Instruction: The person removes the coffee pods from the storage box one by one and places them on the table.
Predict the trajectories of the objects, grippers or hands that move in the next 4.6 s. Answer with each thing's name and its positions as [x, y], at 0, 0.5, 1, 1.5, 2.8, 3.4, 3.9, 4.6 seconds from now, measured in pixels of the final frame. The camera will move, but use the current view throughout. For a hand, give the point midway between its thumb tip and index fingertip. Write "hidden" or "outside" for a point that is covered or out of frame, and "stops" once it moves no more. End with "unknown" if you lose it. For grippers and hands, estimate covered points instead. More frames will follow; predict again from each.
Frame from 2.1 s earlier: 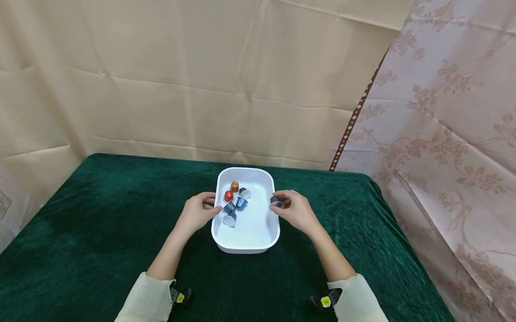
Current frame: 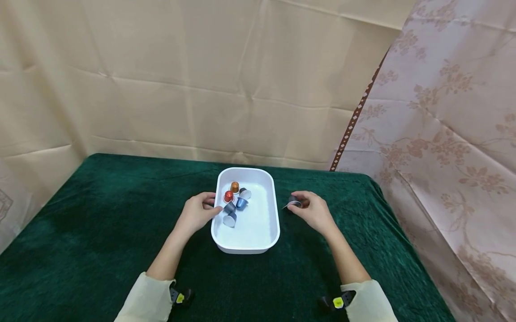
dark coffee pod with silver lid: [294, 201] [298, 203] [301, 204] stops
right hand: [291, 200] [295, 200] [298, 202] stops

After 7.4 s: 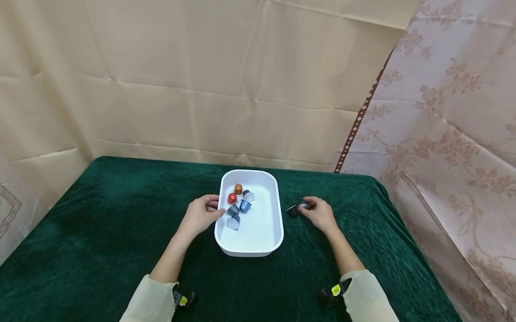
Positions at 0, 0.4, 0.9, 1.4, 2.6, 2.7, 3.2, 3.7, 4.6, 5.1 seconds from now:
right hand: [303, 203] [303, 203] [304, 203] [305, 203] [304, 199] [303, 198] [300, 197] [296, 197] [288, 196] [283, 196]

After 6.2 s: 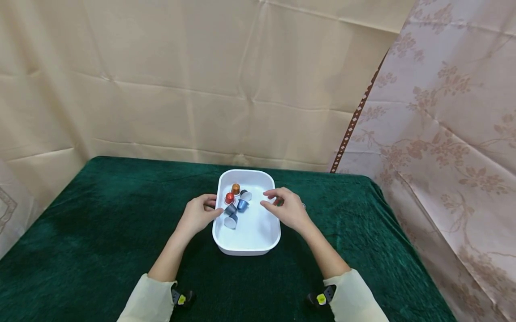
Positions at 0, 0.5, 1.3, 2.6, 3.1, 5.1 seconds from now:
right hand: [264, 199] [256, 202] [243, 208] [232, 215] [230, 217] [230, 222]

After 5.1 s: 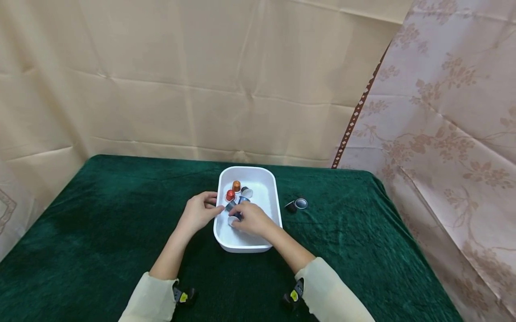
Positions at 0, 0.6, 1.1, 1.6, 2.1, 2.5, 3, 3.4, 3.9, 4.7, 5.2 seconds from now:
dark coffee pod with silver lid: [235, 219] [239, 215] [245, 212] [251, 209] [256, 206] [261, 204] [265, 202] [271, 200] [277, 200] [288, 200] [293, 199]
right hand: [231, 220] [235, 216] [241, 213] [246, 210] [252, 207] [257, 205] [261, 203] [265, 201] [272, 199] [282, 199] [288, 199]

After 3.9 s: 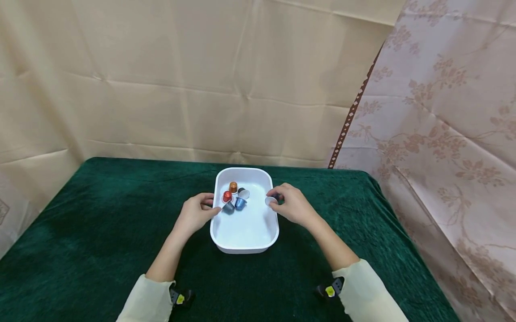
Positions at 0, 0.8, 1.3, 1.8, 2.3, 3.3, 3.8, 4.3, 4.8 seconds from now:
dark coffee pod with silver lid: [273, 200] [284, 201] [289, 200] [298, 200] [306, 202] [314, 203] [314, 205] stops
right hand: [268, 200] [279, 200] [284, 199] [293, 198] [301, 200] [310, 202] stops

